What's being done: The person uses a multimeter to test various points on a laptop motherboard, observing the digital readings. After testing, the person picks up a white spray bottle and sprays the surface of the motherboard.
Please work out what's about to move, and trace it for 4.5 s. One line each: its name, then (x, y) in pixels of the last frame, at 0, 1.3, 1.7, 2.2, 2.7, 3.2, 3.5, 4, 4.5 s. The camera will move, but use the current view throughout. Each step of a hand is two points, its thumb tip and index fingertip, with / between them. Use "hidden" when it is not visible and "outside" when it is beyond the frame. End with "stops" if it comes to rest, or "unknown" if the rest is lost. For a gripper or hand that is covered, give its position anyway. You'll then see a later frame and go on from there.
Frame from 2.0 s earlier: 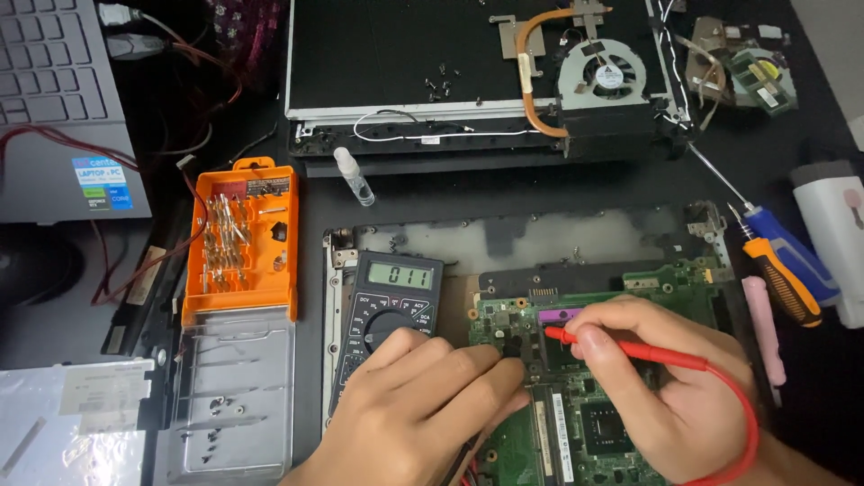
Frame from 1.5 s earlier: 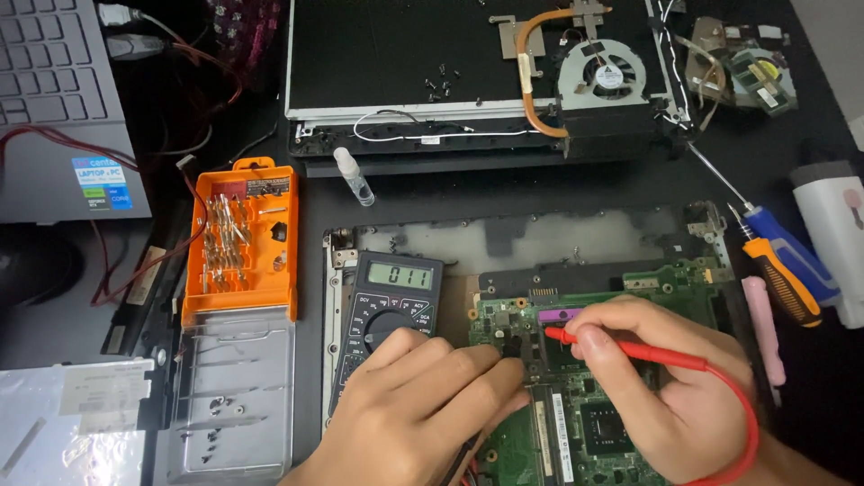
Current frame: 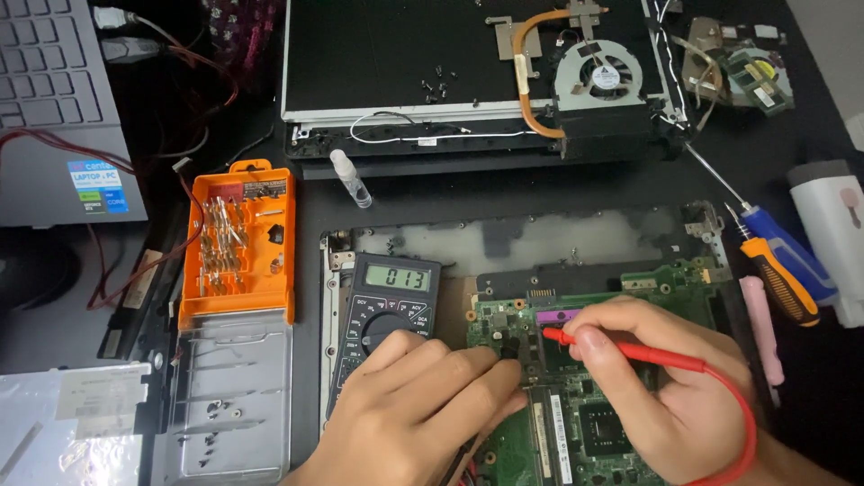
red multimeter probe: (625, 350) (609, 346) stops
black multimeter probe: (506, 350) (492, 330) stops
left hand: (522, 393)/(516, 373) (496, 365)/(500, 351) (501, 367)/(505, 350) stops
right hand: (589, 329)/(571, 331) (570, 331)/(557, 323) (565, 334)/(553, 325) stops

